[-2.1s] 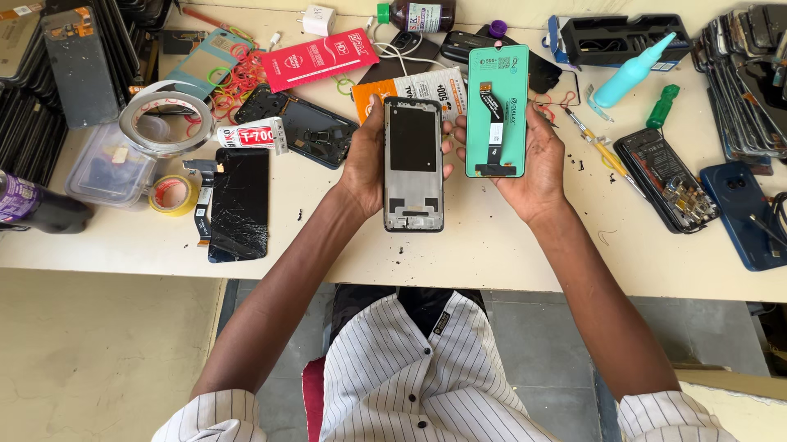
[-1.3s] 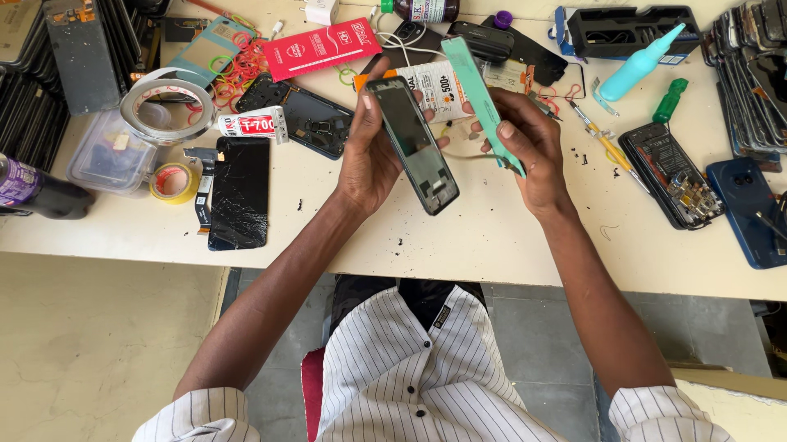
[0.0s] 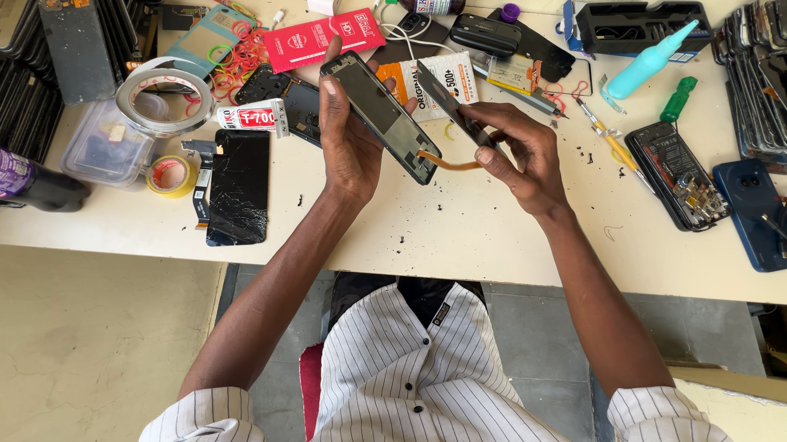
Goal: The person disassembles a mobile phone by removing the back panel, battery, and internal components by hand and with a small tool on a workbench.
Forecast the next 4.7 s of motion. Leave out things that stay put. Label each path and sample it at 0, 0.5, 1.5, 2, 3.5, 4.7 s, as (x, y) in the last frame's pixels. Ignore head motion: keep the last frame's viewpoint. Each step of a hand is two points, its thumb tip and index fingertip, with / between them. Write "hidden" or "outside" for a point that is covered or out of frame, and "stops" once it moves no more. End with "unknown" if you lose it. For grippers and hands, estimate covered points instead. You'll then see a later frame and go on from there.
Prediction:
phone chassis with circuit board: (381, 118) (416, 137) (416, 137) (418, 135) (466, 141) (456, 148)
replacement screen with green backing: (456, 110) (463, 119) (435, 132) (429, 135) (459, 154) (458, 153)
left hand: (330, 90)/(333, 45) (401, 103)/(389, 59) (410, 115)/(393, 63) (417, 111)/(393, 63) (443, 143)/(447, 120) (437, 141)/(424, 135)
right hand: (478, 155)/(469, 111) (473, 143)/(465, 104) (437, 167)/(441, 118) (426, 176)/(437, 123) (459, 152)/(475, 129) (456, 151)/(469, 135)

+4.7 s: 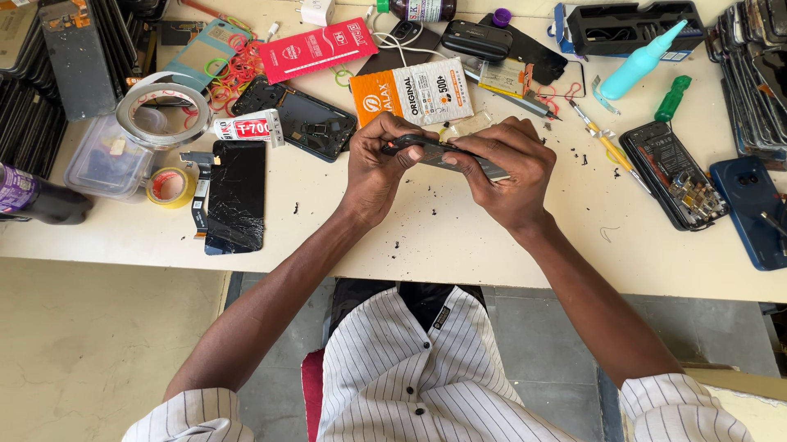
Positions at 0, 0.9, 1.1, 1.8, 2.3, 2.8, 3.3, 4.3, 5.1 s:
phone chassis with circuit board: (445, 156) (480, 136) (481, 159) (415, 148) (399, 154) (433, 179) (446, 158) (447, 156) (456, 148)
replacement screen with green backing: (448, 161) (480, 143) (481, 163) (415, 153) (404, 162) hidden hidden hidden hidden
left hand: (426, 149)/(413, 143) (444, 159)/(437, 137) (442, 171)/(436, 159) (444, 169)/(437, 144) (432, 152)/(430, 147) (429, 158)/(441, 120) (426, 133)/(445, 132) (429, 140)/(439, 117) (436, 157)/(446, 126)
right hand: (445, 159)/(456, 143) (511, 123)/(545, 80) (458, 180)/(494, 113) (434, 187)/(455, 132) (458, 143)/(465, 116) (469, 135)/(455, 127) (474, 125)/(488, 93) (443, 144)/(446, 134) (450, 149)/(455, 140)

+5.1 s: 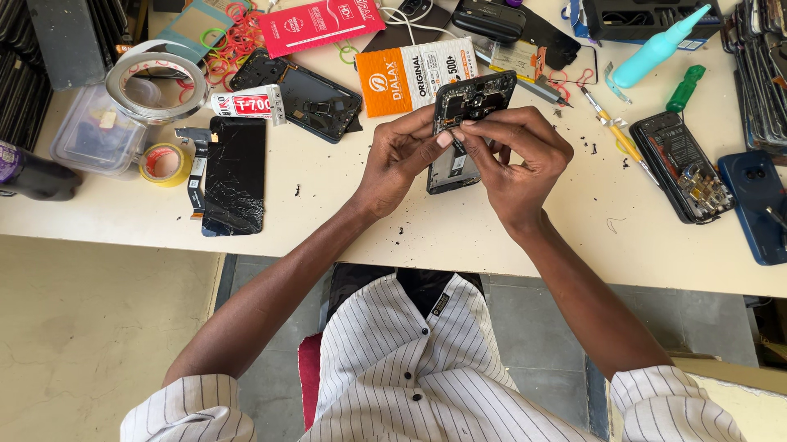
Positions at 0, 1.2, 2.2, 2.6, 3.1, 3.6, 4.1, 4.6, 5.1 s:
phone chassis with circuit board: (467, 131) (470, 128) (464, 138) (455, 145) (451, 150) (458, 144) (418, 101) (434, 185) (437, 179)
left hand: (446, 140)/(458, 108) (447, 144)/(458, 109) (441, 128)/(452, 98) (437, 127)/(445, 119) (438, 129)/(442, 110) (437, 117)/(448, 108) (311, 85)/(380, 63) (466, 169)/(477, 139) (466, 175)/(470, 134)
right hand: (461, 132)/(468, 122) (463, 134)/(496, 126) (453, 129)/(477, 66) (445, 136)/(464, 73) (444, 137)/(460, 74) (455, 122)/(465, 70) (482, 104)/(466, 82) (474, 109)/(462, 101) (457, 131)/(460, 105)

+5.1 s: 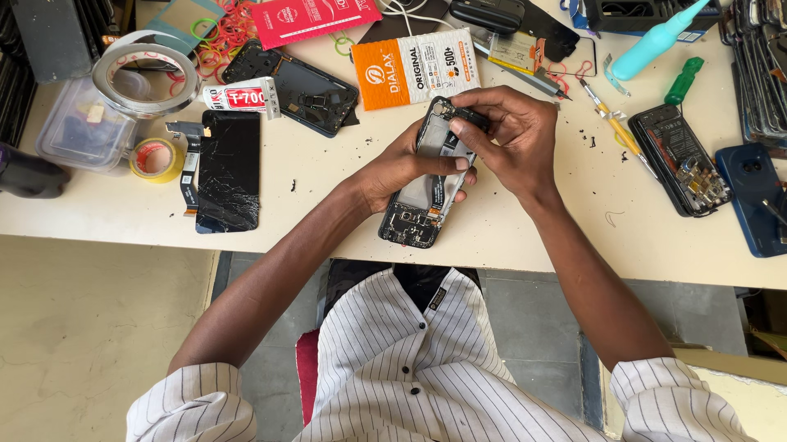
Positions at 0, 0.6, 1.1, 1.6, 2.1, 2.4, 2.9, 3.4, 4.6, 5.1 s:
phone chassis with circuit board: (434, 172) (433, 177) (433, 182) (428, 143) (435, 116) (447, 124) (447, 124) (444, 127) (436, 132) (435, 132)
left hand: (464, 168)/(466, 127) (475, 178)/(471, 112) (482, 165)/(477, 131) (323, 36)/(423, 91) (424, 117)/(417, 75) (447, 151)/(424, 69) (441, 145)/(416, 72) (445, 134)/(416, 78) (422, 118)/(426, 98) (420, 116)/(423, 95)
right hand: (455, 123)/(458, 97) (462, 130)/(464, 103) (467, 134)/(461, 88) (481, 164)/(459, 123) (478, 173)/(452, 124) (457, 166)/(458, 101) (448, 163)/(459, 108) (442, 155)/(453, 112) (436, 147)/(449, 121) (437, 144)/(448, 119)

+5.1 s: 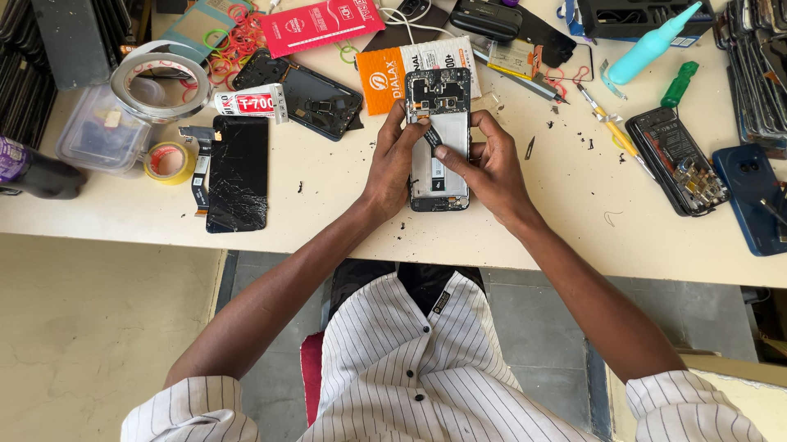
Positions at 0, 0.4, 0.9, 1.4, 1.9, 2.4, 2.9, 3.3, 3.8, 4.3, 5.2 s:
phone chassis with circuit board: (439, 140) (437, 142) (438, 142) (444, 145) (439, 143) (444, 142) (431, 130) (422, 126) (426, 130) (426, 132) (406, 115)
yellow-edged phone battery: (514, 58) (514, 58) (514, 58) (514, 58) (514, 58) (518, 61) (500, 92) (473, 97) (478, 105) (474, 105) (443, 119)
left hand: (424, 124)/(427, 103) (422, 122)/(429, 105) (426, 124)/(429, 109) (449, 142)/(444, 108) (443, 130)/(460, 115) (457, 126)/(472, 110) (440, 118)/(460, 93) (433, 111)/(455, 90) (440, 120)/(449, 97) (437, 122)/(449, 102) (346, 82)/(428, 69)
right hand: (440, 152)/(451, 127) (438, 154)/(449, 130) (438, 155)/(451, 132) (446, 156)/(451, 124) (465, 136)/(461, 136) (524, 80)/(514, 62) (520, 116)/(508, 100) (485, 136)/(485, 121) (503, 96)/(497, 91) (475, 122)/(490, 91) (448, 153)/(454, 113)

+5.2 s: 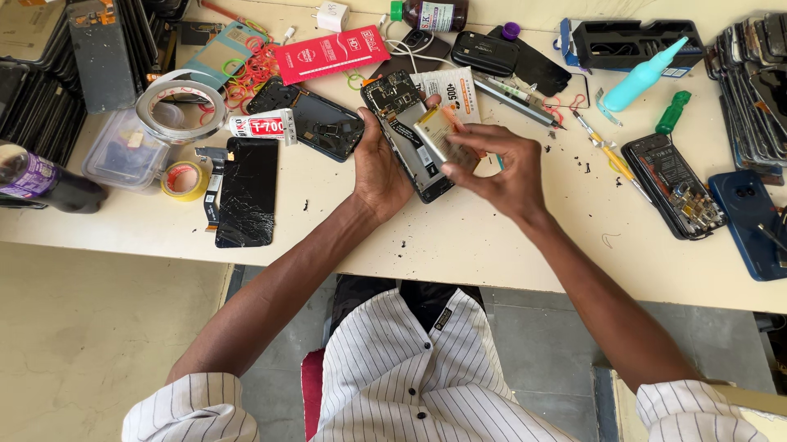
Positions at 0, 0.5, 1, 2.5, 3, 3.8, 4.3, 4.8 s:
phone chassis with circuit board: (409, 136) (414, 135) (416, 137) (444, 168) (448, 172) (420, 147) (431, 174) (432, 170)
yellow-edged phone battery: (444, 140) (479, 109) (470, 119) (444, 185) (448, 189) (425, 159) (434, 176) hidden
left hand: (355, 107)/(430, 95) (361, 110)/(421, 93) (361, 114)/(420, 94) (459, 172)/(455, 142) (461, 178)/(455, 138) (374, 112)/(431, 103) (393, 163)/(424, 106) (424, 143)/(428, 109)
right hand: (449, 171)/(454, 134) (507, 113)/(476, 113) (491, 134)/(472, 117) (475, 143)/(466, 119) (470, 148)/(468, 127) (452, 163)/(446, 148) (454, 187)/(433, 173) (459, 157)/(452, 160)

